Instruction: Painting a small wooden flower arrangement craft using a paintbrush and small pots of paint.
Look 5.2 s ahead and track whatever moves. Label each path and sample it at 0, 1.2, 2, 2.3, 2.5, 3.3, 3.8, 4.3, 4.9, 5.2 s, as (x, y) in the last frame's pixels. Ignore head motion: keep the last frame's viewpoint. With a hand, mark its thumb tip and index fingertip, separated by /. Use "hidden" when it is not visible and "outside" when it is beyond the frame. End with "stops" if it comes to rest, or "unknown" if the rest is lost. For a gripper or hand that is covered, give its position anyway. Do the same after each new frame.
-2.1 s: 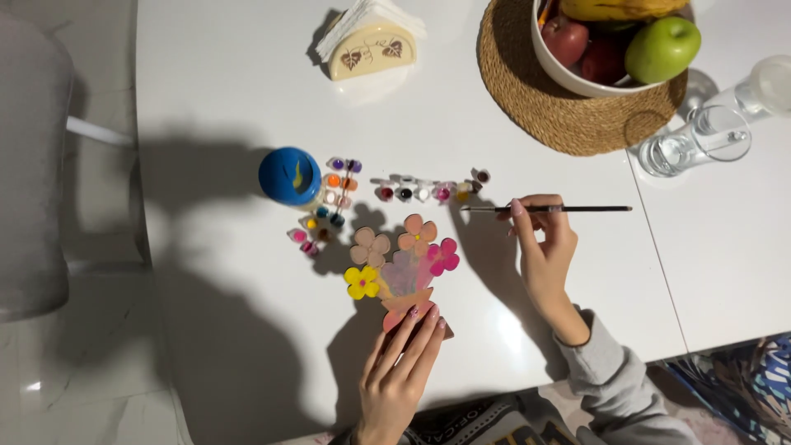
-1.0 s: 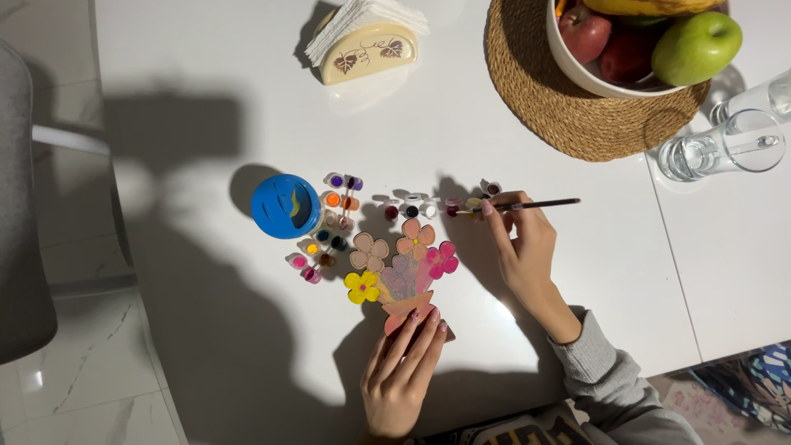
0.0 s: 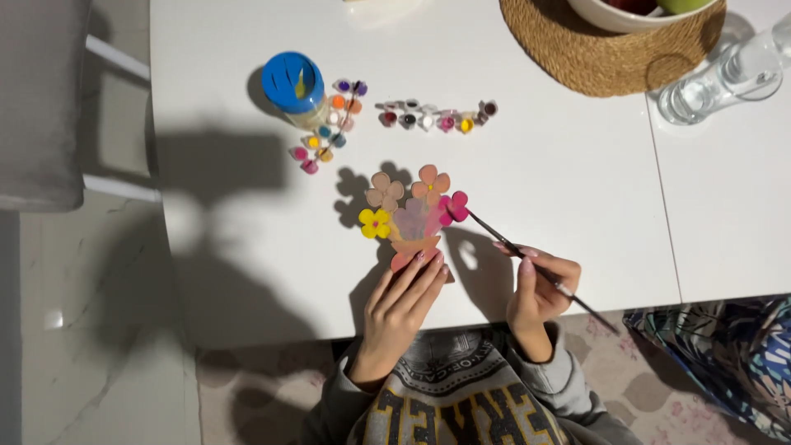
thin dark paintbrush: (541, 271) (489, 302) (487, 290) (489, 291) (492, 289) (493, 286) (495, 287) (498, 290) (520, 300) (502, 299)
right hand: (523, 258)/(538, 257) (471, 276)/(477, 273) (468, 268)/(475, 266) (470, 269)/(475, 267) (473, 265)/(477, 260) (476, 265)/(482, 259) (478, 263)/(482, 257) (481, 268)/(486, 265) (500, 281)/(500, 276) (485, 280)/(485, 270)

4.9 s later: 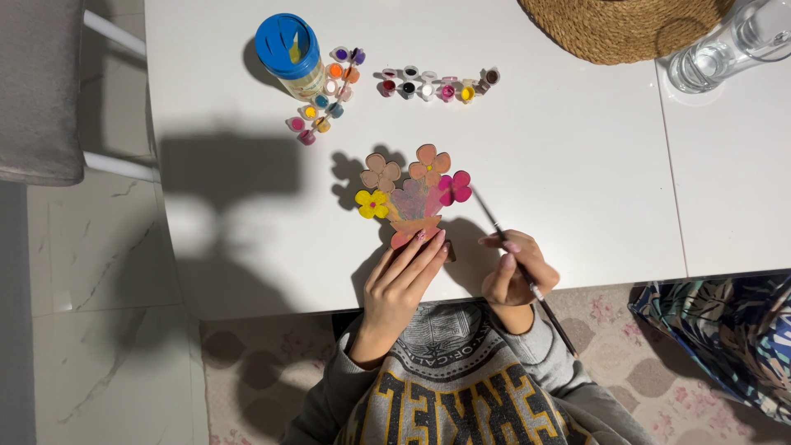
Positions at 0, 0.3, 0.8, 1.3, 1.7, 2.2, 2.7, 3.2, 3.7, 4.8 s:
thin dark paintbrush: (525, 272) (507, 271) (500, 263) (498, 259) (503, 263) (506, 262) (508, 260) (514, 262) (515, 262) (506, 262)
right hand: (505, 252)/(505, 247) (490, 251)/(490, 241) (489, 248)/(489, 238) (486, 242)/(485, 234) (491, 245)/(490, 238) (494, 244)/(494, 235) (494, 240)/(494, 234) (502, 241)/(501, 234) (503, 239)/(501, 236) (489, 240)/(488, 237)

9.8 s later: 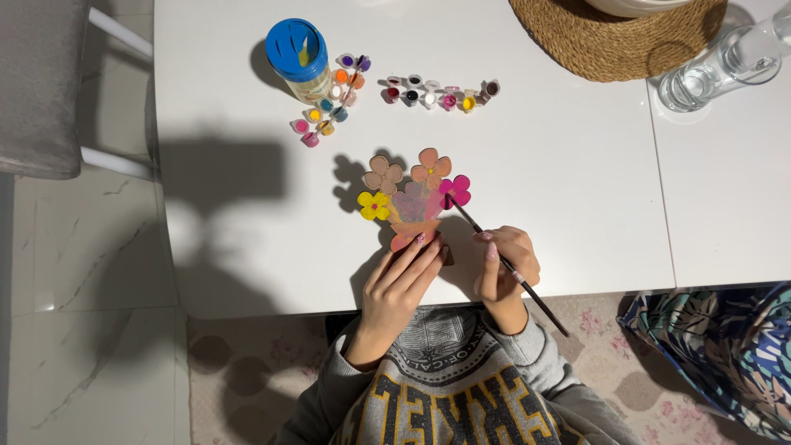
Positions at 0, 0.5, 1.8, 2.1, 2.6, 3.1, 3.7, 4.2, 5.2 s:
thin dark paintbrush: (508, 266) (504, 264) (507, 263) (509, 266) (507, 264) (520, 263) (499, 261) (499, 263) (488, 266)
right hand: (490, 246)/(487, 241) (488, 241)/(484, 238) (489, 239)/(487, 235) (492, 242)/(489, 239) (493, 241)/(490, 236) (504, 248)/(507, 243) (493, 257)/(484, 241) (492, 258)/(481, 247) (483, 261)/(473, 247)

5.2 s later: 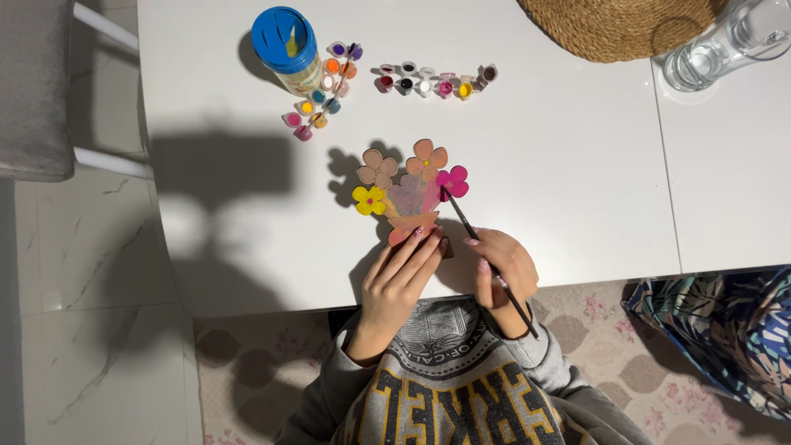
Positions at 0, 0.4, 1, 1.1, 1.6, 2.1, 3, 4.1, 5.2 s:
thin dark paintbrush: (489, 261) (492, 261) (496, 258) (490, 255) (491, 254) (487, 257) (524, 265) (539, 125) (549, 122)
left hand: (435, 251)/(442, 245) (435, 251)/(442, 245) (435, 253)/(441, 248) (434, 252)/(442, 247) (435, 252)/(441, 251) (436, 252)/(441, 251) (437, 253)/(446, 245) (435, 244)/(445, 224) (432, 246)/(444, 228)
right hand: (485, 256)/(474, 241) (488, 254)/(475, 239) (492, 256)/(482, 236) (484, 252)/(475, 233) (486, 254)/(475, 237) (480, 253)/(469, 238) (516, 254)/(517, 247) (507, 116)/(513, 112) (518, 113)/(523, 106)

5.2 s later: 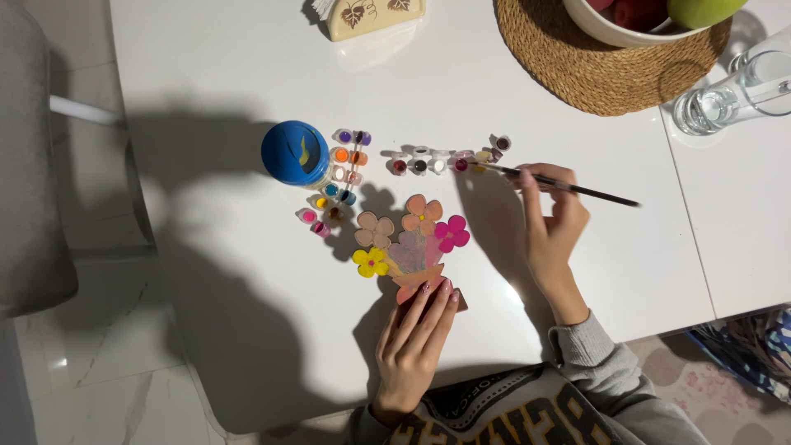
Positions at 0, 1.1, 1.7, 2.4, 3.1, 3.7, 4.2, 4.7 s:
thin dark paintbrush: (555, 183) (502, 327) stops
right hand: (522, 174)/(526, 166) (490, 315)/(485, 298) stops

